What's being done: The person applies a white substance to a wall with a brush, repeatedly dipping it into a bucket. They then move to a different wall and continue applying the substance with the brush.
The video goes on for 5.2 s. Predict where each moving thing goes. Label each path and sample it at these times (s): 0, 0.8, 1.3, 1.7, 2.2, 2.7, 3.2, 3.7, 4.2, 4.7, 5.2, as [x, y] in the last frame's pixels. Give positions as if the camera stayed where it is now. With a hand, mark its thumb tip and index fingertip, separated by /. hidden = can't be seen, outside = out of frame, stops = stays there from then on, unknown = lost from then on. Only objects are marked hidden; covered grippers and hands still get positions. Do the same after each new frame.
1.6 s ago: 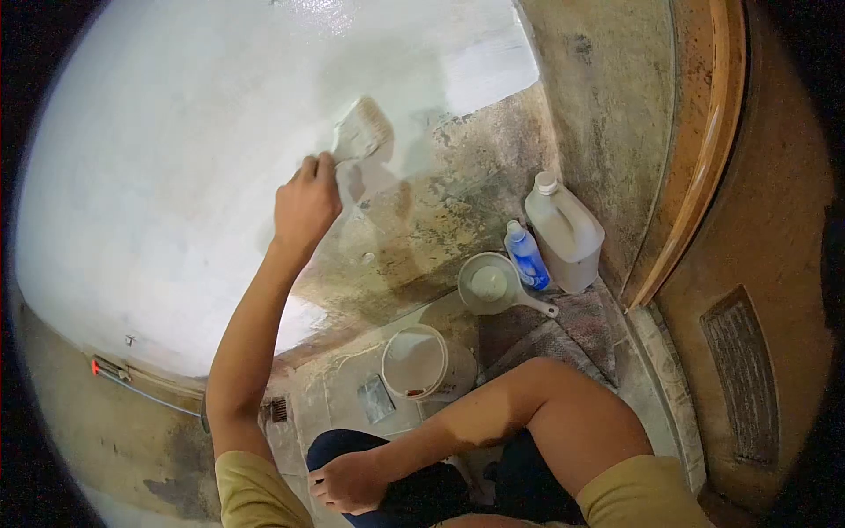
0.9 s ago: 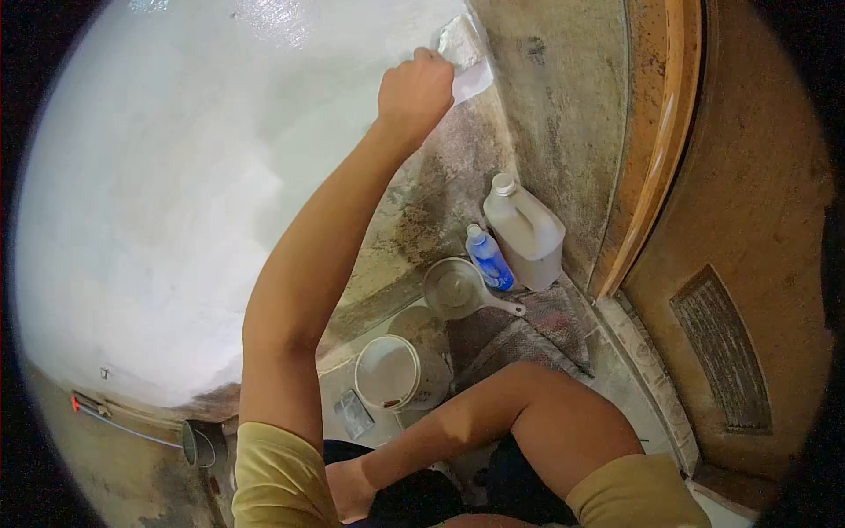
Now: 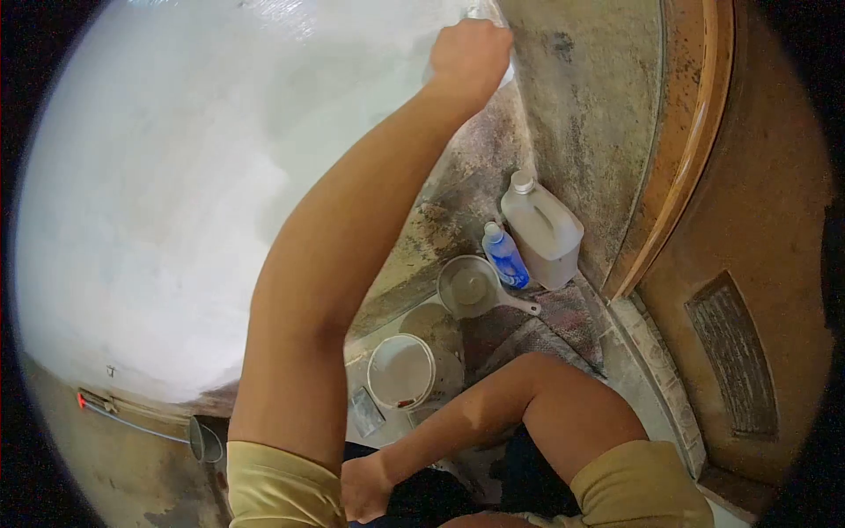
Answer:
white paint brush: [483, 16] [487, 21] [417, 57] [309, 151] [379, 363] [421, 366] [423, 366] [361, 364] [395, 187] [453, 47] [426, 63]
left hand: [492, 46]/[490, 45] [485, 61]/[483, 56] [386, 93]/[386, 76] [283, 196]/[283, 184] [354, 377]/[347, 373] [412, 372]/[411, 366] [411, 372]/[411, 364] [347, 387]/[345, 379] [369, 234]/[373, 206] [435, 75]/[431, 56] [418, 99]/[415, 94]
right hand: [355, 517]/[343, 510] outside outside outside/[355, 524] outside/[363, 527] outside outside outside outside outside outside

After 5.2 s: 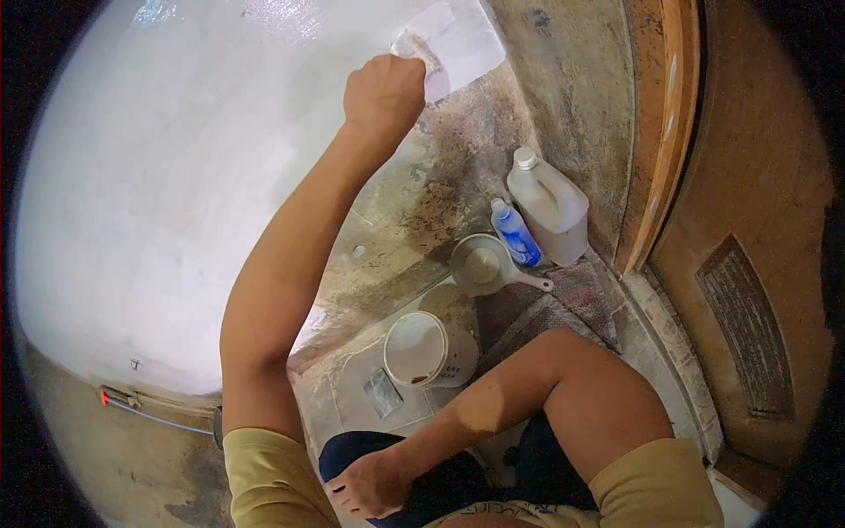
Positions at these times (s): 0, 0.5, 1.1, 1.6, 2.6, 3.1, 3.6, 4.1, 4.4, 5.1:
white paint brush: [411, 50] [457, 9] [428, 25] [312, 112] outside [378, 73] [466, 32] [380, 87] [403, 201] [394, 337]
left hand: [406, 83]/[404, 79] [446, 31]/[440, 33] [408, 50]/[406, 39] [287, 159]/[292, 125] [395, 29]/[396, 12] [352, 104]/[361, 83] [454, 61]/[455, 44] [362, 126]/[369, 103] [380, 234]/[383, 213] [367, 329]/[366, 327]
right hand: [376, 512]/[364, 503] [368, 496]/[353, 490] [375, 504]/[358, 495] [385, 511]/[364, 501] [364, 494]/[351, 489] [371, 502]/[357, 491] [376, 485]/[371, 477] [367, 499]/[351, 493] [379, 501]/[363, 496] [386, 502]/[351, 498]

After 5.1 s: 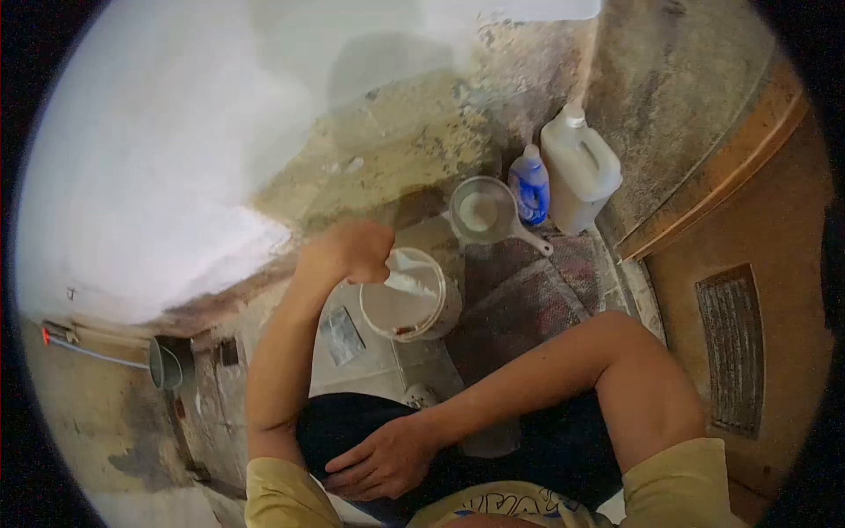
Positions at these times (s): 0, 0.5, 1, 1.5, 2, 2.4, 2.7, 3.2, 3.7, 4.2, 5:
white paint brush: [401, 280] [404, 302] [411, 303] [418, 303] [415, 308] [415, 307] [414, 312] [420, 310] [373, 296] [369, 279] [562, 33]
left hand: [368, 265]/[364, 262] [398, 292]/[401, 286] [403, 298]/[406, 296] [401, 303]/[404, 297] [400, 303]/[401, 297] [399, 304]/[401, 295] [404, 309]/[405, 301] [409, 308]/[410, 301] [347, 316]/[342, 305] [345, 305]/[338, 295] [540, 57]/[516, 57]
right hand: [386, 492]/[345, 491] [398, 483]/[360, 485] [397, 481]/[362, 486] [403, 483]/[365, 488] [399, 481]/[362, 490] [401, 484]/[362, 491] [383, 517]/[352, 507] outside [441, 503]/[423, 501] [444, 503]/[430, 499] [461, 456]/[463, 438]

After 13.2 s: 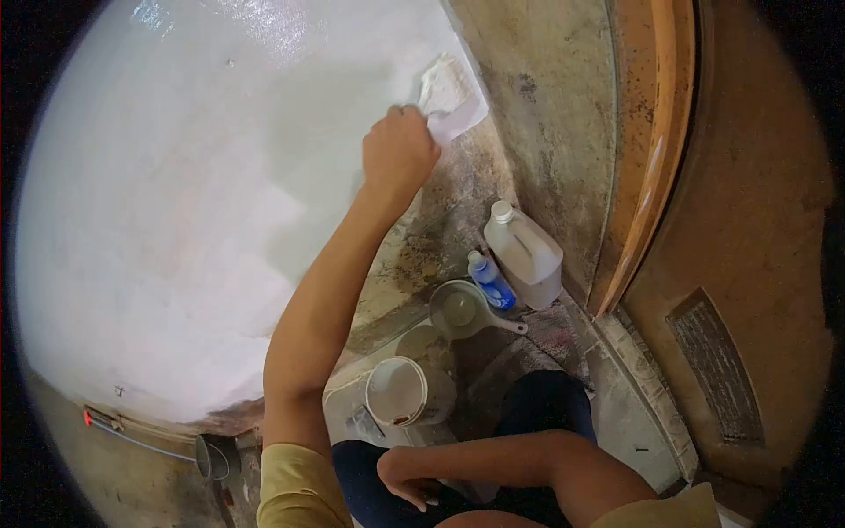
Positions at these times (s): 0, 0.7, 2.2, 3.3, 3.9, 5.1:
white paint brush: [437, 90] [307, 177] [288, 256] [263, 239] [436, 58] [463, 108]
left hand: [421, 128]/[415, 127] [288, 218]/[286, 215] [278, 295]/[275, 292] [256, 273]/[256, 274] [419, 80]/[405, 88] [452, 134]/[441, 135]

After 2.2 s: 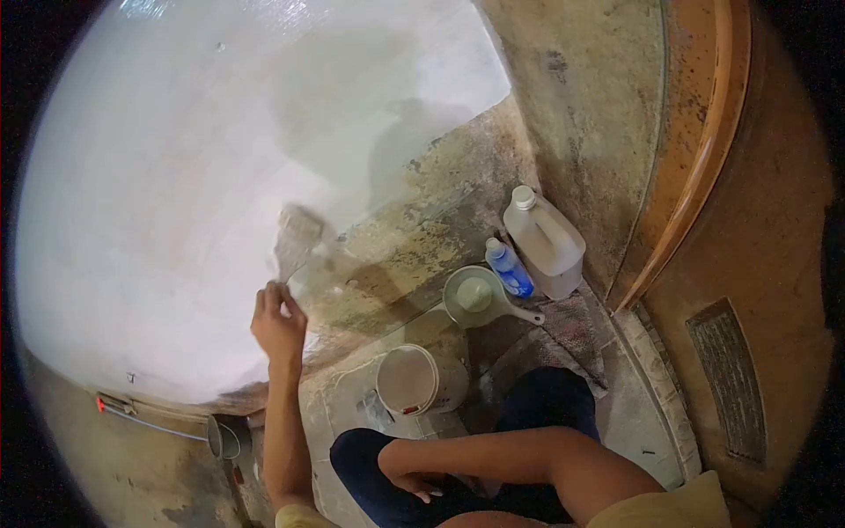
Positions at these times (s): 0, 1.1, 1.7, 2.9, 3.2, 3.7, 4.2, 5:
white paint brush: [293, 246] [266, 229] [452, 31] [484, 86] [482, 90] [380, 158] [259, 337] [416, 260]
left hand: [283, 287]/[281, 284] [259, 265]/[259, 267] [434, 54]/[417, 63] [471, 114]/[459, 116] [473, 129]/[459, 120] [368, 201]/[360, 195] [261, 360]/[260, 360] [404, 292]/[398, 277]

